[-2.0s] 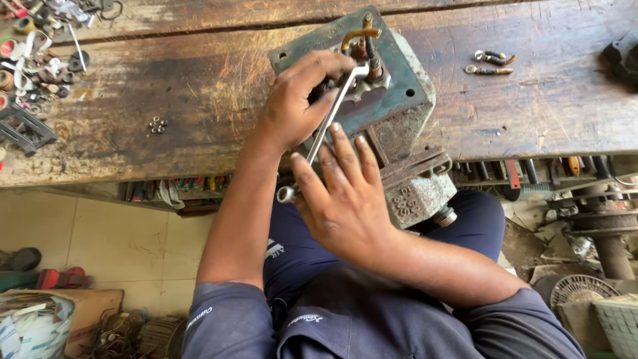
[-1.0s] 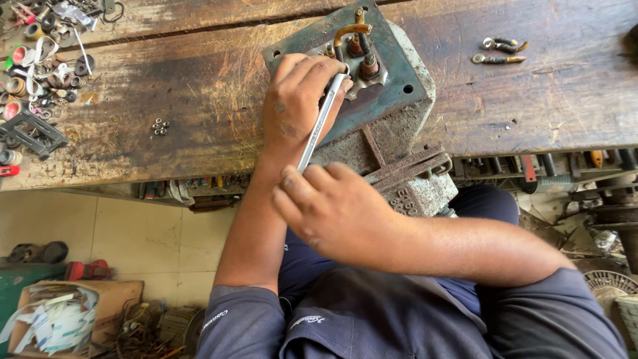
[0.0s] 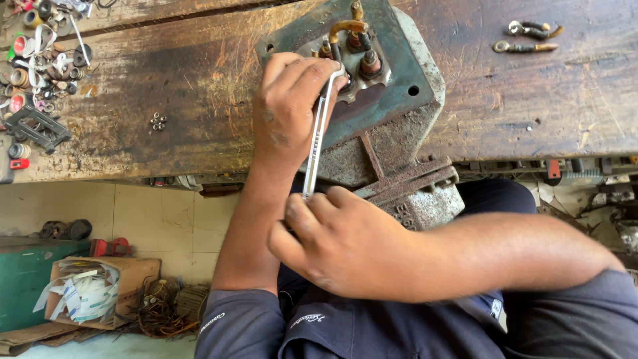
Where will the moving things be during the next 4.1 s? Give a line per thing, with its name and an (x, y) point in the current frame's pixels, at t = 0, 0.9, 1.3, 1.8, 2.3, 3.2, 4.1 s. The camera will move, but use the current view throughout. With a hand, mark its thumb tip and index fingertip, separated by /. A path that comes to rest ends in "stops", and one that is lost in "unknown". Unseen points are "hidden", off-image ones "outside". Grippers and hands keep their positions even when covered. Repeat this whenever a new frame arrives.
silver ring spanner: (316, 145) (342, 147) (346, 156) (354, 155) (362, 147) (374, 136) (345, 128)
left hand: (344, 79)/(336, 65) (337, 86)/(328, 64) (337, 95)/(330, 69) (331, 94)/(335, 68) (337, 87)/(341, 63) (348, 77)/(352, 56) (342, 68)/(333, 48)
right hand: (301, 255)/(289, 222) (340, 255)/(339, 234) (348, 259)/(348, 242) (357, 259)/(366, 242) (372, 251)/(377, 236) (382, 242)/(391, 229) (357, 255)/(368, 224)

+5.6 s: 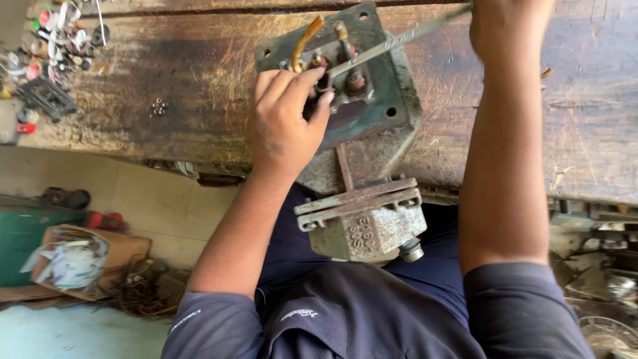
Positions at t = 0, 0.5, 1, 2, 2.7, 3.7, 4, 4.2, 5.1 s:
silver ring spanner: hidden hidden hidden (378, 145) (305, 142) (306, 143) (322, 144) (329, 147) (425, 36)
bent yellow-sleeved wire lead: (300, 45) (323, 43) (327, 38) (332, 24) (332, 24) (329, 29) (328, 26) (325, 25) (303, 43)
left hand: (328, 94)/(321, 71) (319, 74)/(307, 68) (327, 67)/(314, 68) (346, 88)/(362, 80) (359, 79)/(347, 52) (348, 71)/(351, 68) (342, 63)/(348, 58) (344, 70)/(344, 60) (346, 87)/(345, 67)

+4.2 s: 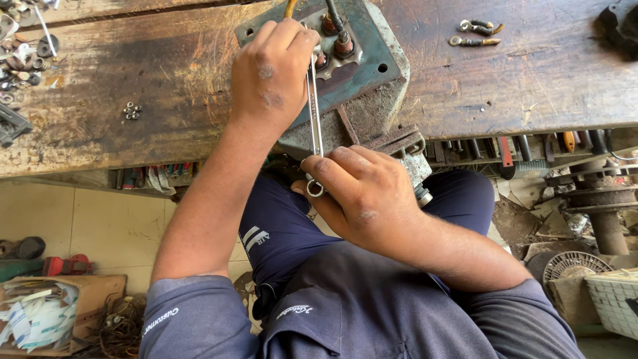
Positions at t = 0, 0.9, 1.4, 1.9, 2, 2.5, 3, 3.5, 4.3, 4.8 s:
silver ring spanner: (315, 120) (381, 14) (362, 4) (426, 5) (442, 33) (476, 80) (478, 72) (474, 47) (381, 84) (408, 72)
bent yellow-sleeved wire lead: (290, 8) (271, 26) (301, 65) (300, 64) (301, 62) (306, 56) (314, 45) (321, 59) (334, 82) (338, 82)
left hand: (313, 52)/(312, 41) (318, 68)/(315, 45) (317, 70)/(291, 59) (278, 58)/(293, 33) (293, 60)/(309, 39) (309, 56)/(312, 47) (321, 49)/(318, 43) (330, 54)/(325, 55) (330, 122)/(323, 106) (329, 123)/(325, 94)
right hand: (303, 193)/(309, 170) outside outside outside outside (535, 27)/(530, 34) (547, 27)/(543, 36) (554, 48)/(546, 54) (415, 130)/(426, 120) (461, 96)/(466, 89)

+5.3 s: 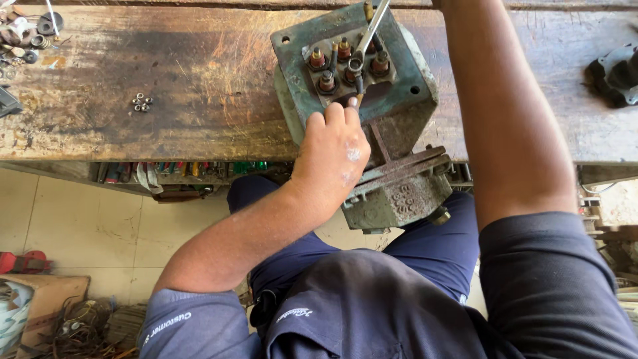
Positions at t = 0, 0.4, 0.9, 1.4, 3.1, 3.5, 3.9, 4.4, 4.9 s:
silver ring spanner: (381, 10) (398, 61) (423, 132) (396, 123) (379, 11) (393, 62) (414, 140) (389, 127) (374, 127)
left hand: (345, 137)/(345, 102) (350, 141)/(351, 103) (354, 134)/(354, 111) (352, 130)/(355, 98) (338, 135)/(354, 107) (338, 133)/(354, 107) (342, 136)/(356, 110) (348, 131)/(361, 105) (348, 130)/(361, 105)

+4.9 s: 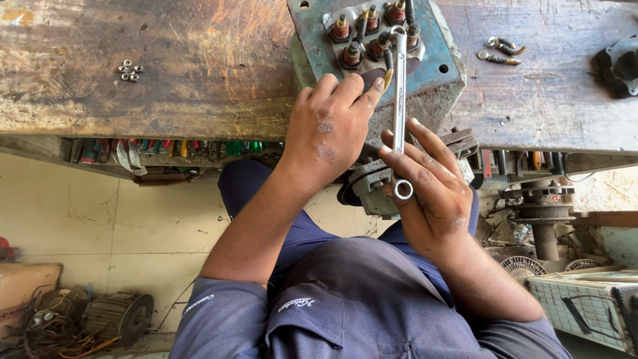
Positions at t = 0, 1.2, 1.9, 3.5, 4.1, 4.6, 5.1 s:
silver ring spanner: (400, 105) (399, 104) (394, 101) outside (437, 93) (421, 89) (445, 88)
bent yellow-sleeved wire lead: (387, 80) (373, 87) stops
left hand: (364, 109)/(379, 81) (362, 55)/(377, 34) (368, 45)/(378, 25) (361, 52)/(345, 30) (393, 34)/(397, 14) (379, 37)/(394, 22) (416, 142)/(421, 118)
right hand: (389, 178)/(385, 150) (399, 182)/(390, 148) (414, 185)/(397, 150) outside (463, 152)/(455, 130) (429, 158)/(436, 128) (469, 147)/(473, 121)

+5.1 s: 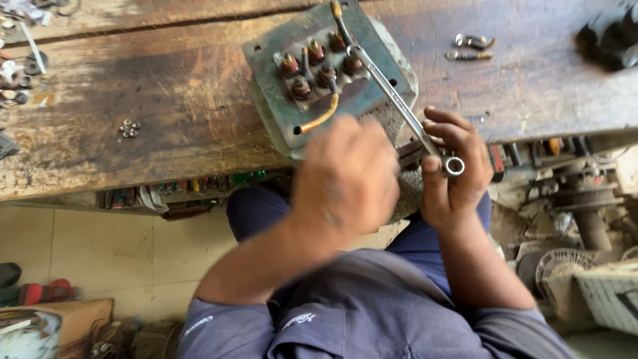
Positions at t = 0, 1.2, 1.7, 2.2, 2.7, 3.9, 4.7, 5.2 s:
silver ring spanner: (399, 103) (445, 51) (460, 88) (465, 86) (445, 79) (340, 123) (432, 64) hidden
left hand: (383, 156)/(383, 134) (405, 140)/(407, 122) (348, 67)/(344, 53) (346, 63)/(341, 47) (366, 40)/(380, 29) (349, 48)/(344, 47) (337, 59)/(345, 41) (346, 68)/(344, 20)
right hand: (429, 156)/(436, 128) outside (479, 18)/(483, 20) (508, 18)/(510, 21) (503, 117)/(498, 113) (338, 203)/(313, 171) (484, 53)/(500, 43) unknown

